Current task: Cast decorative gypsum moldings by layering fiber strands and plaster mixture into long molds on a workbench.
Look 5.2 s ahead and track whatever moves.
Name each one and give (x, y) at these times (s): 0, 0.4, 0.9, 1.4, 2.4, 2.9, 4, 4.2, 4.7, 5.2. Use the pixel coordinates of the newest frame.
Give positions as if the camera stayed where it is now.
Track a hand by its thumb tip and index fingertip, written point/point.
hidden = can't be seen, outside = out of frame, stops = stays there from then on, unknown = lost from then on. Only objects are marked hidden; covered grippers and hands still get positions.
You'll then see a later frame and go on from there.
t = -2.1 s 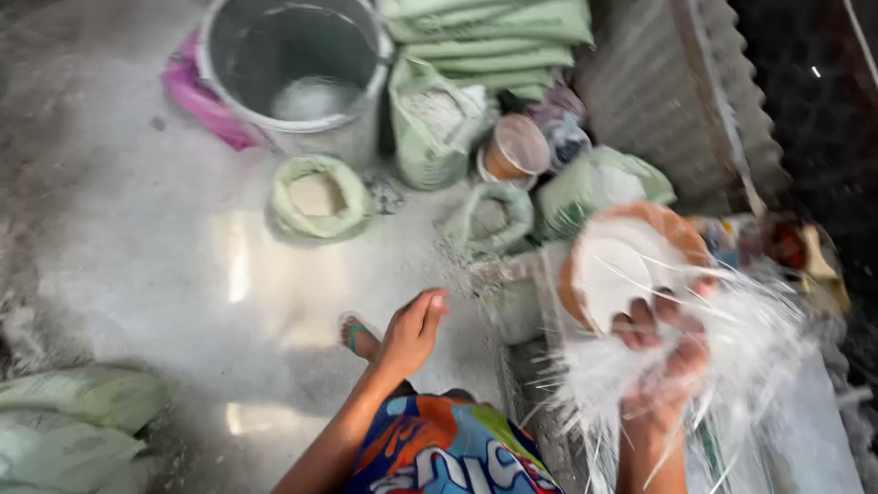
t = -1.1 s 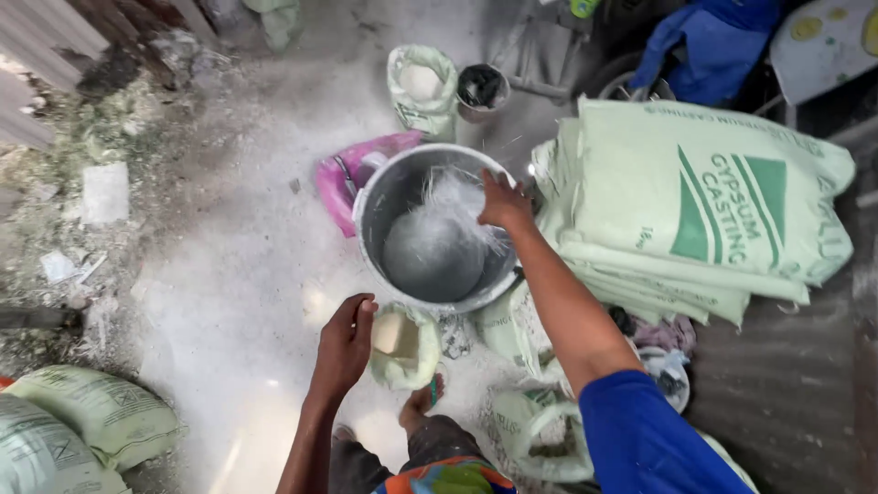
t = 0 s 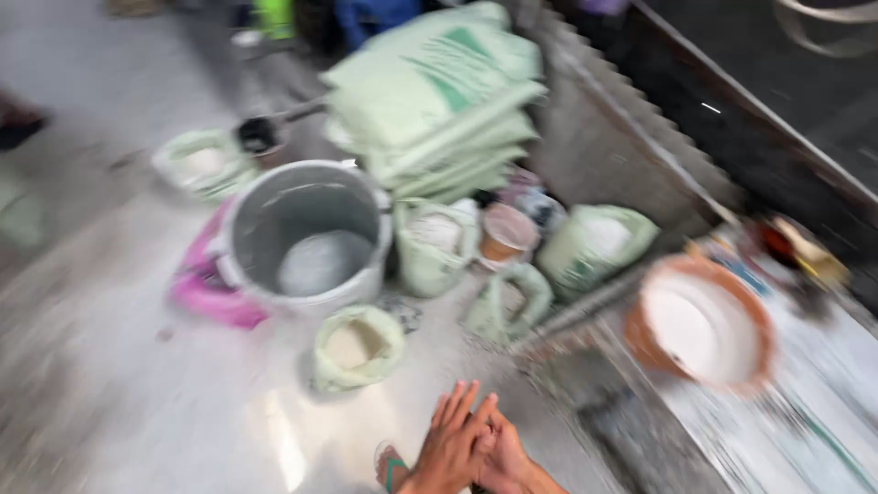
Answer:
small plaster-coated plastic scoop: hidden hidden (753, 374) (680, 353) (671, 316) (660, 336) (830, 369) (816, 372) (790, 369) (847, 420)
left hand: (492, 435)/(492, 397) (552, 449)/(543, 435) (753, 427)/(723, 394) (672, 364)/(647, 359) (667, 335)/(682, 309) (656, 330)/(652, 328) (836, 360)/(811, 349) (821, 365)/(797, 352) (790, 366)/(778, 344) (845, 423)/(842, 398)
right hand: (486, 404)/(458, 417) outside outside outside outside outside outside outside outside outside

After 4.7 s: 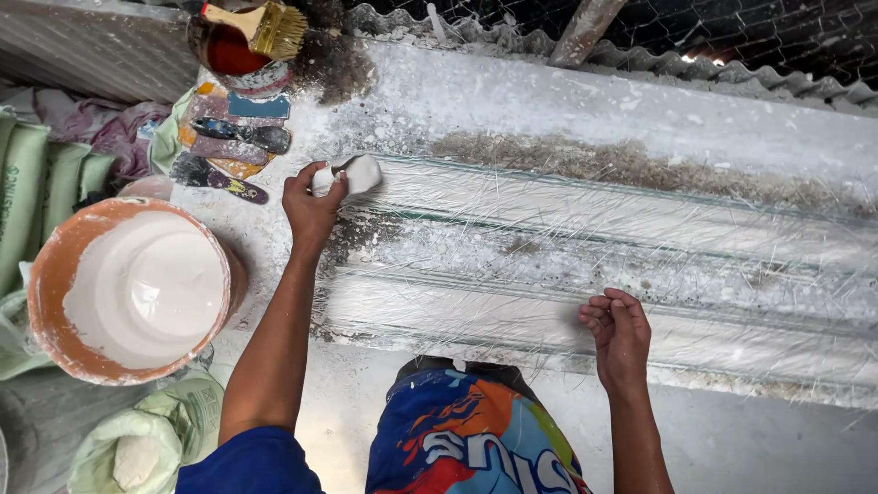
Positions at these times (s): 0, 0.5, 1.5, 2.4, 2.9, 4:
small plaster-coated plastic scoop: (351, 176) (422, 178) (800, 216) outside outside outside
left hand: (343, 177)/(322, 164) (422, 184)/(406, 159) (803, 222)/(796, 197) outside outside outside
right hand: (617, 302)/(609, 291) (633, 341)/(628, 328) outside outside outside outside

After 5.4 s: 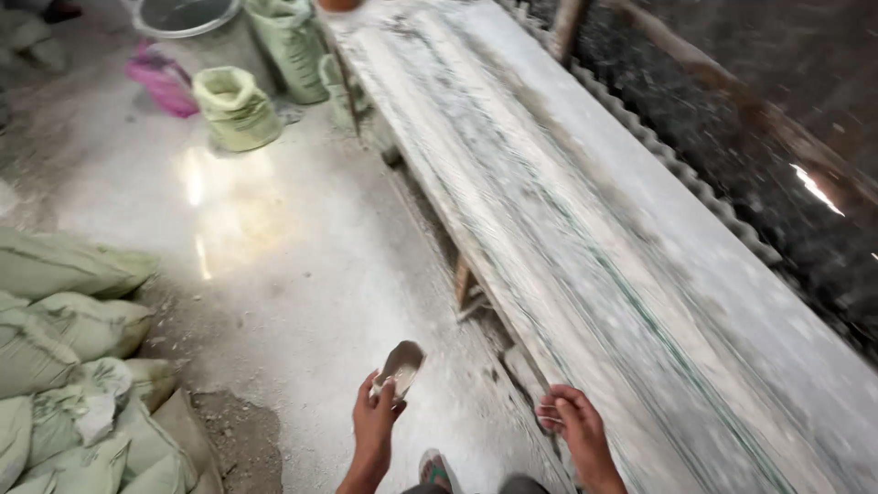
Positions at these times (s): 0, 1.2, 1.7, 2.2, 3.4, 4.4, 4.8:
small plaster-coated plastic scoop: (399, 370) (331, 29) hidden hidden outside (378, 34) (414, 69)
left hand: (389, 385)/(379, 372) (320, 30)/(321, 29) outside outside outside (376, 32)/(383, 26) (409, 68)/(420, 60)
right hand: (563, 402)/(551, 390) (398, 90)/(397, 90) (377, 63)/(382, 67) (378, 79)/(384, 83) (387, 140)/(395, 140) (348, 146)/(357, 149) (363, 202)/(373, 207)

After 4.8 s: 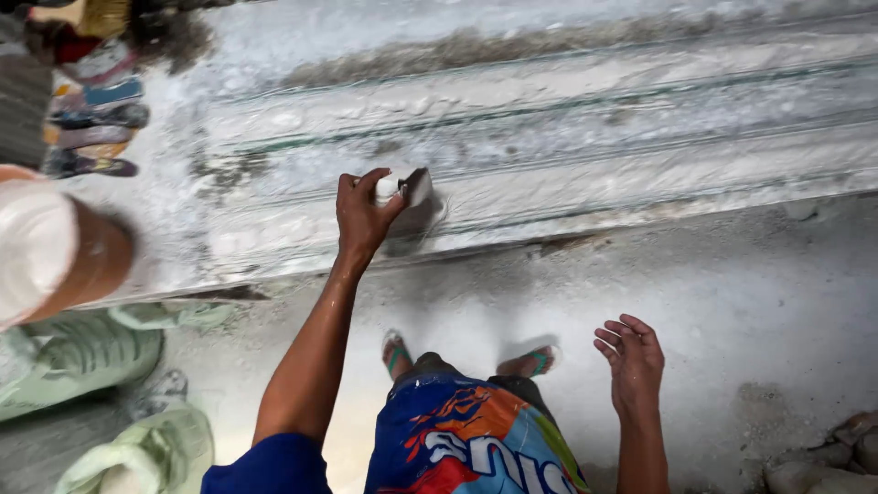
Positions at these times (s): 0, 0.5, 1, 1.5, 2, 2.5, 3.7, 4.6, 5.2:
small plaster-coated plastic scoop: (403, 188) (615, 152) (806, 123) outside outside outside outside (832, 255) (576, 222)
left hand: (401, 195)/(389, 173) (651, 155)/(627, 134) (859, 128)/(856, 99) outside outside outside outside outside/(868, 275) (629, 229)/(587, 230)
right hand: (627, 330)/(624, 318) (868, 322)/(853, 310) outside outside outside outside outside outside/(859, 210) (688, 119)/(672, 124)

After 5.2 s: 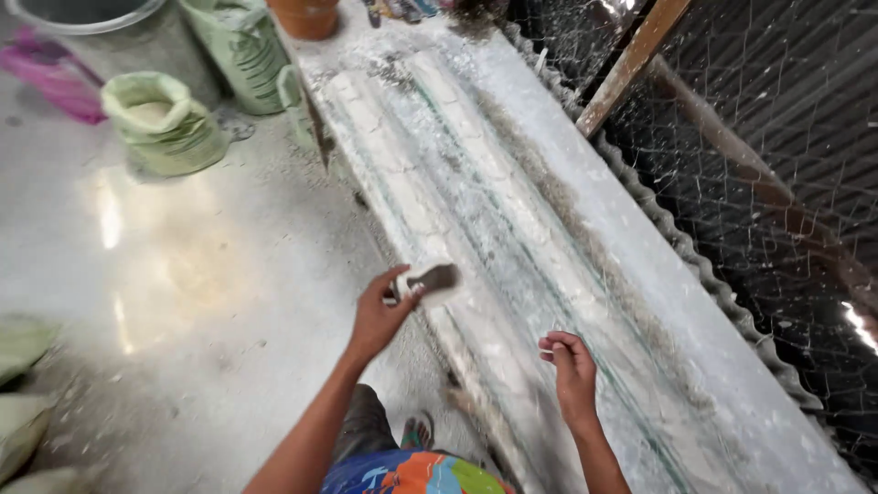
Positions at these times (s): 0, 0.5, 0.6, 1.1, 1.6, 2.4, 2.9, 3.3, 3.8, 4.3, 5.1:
small plaster-coated plastic scoop: (427, 283) (500, 150) (454, 98) (369, 44) (362, 48) (349, 45) stops
left hand: (419, 294)/(410, 267) (487, 145)/(501, 121) (449, 90)/(450, 64) (354, 17)/(347, 22) (355, 32)/(341, 28) (372, 84)/(361, 54) (409, 145)/(401, 108) (482, 340)/(463, 302) outside outside outside
right hand: (558, 346)/(549, 337) (508, 203)/(516, 192) (496, 191)/(508, 175) (435, 108)/(441, 84) (417, 79)/(423, 58) (445, 95)/(452, 81) (516, 201)/(521, 180) (600, 323)/(603, 292) outside/(712, 457) outside outside

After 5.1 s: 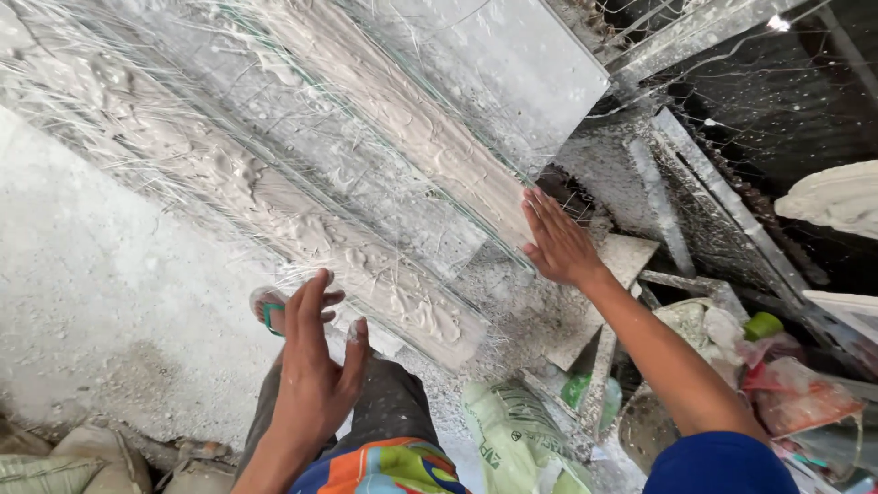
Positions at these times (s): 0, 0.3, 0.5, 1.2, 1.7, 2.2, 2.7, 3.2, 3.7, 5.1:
left hand: (364, 330)/(324, 272) (366, 333)/(329, 281) (349, 323)/(309, 274) (89, 190)/(28, 133) outside outside outside unknown
right hand: (525, 244)/(524, 198) (496, 224)/(506, 181) (478, 218)/(482, 180) outside outside outside outside outside outside outside

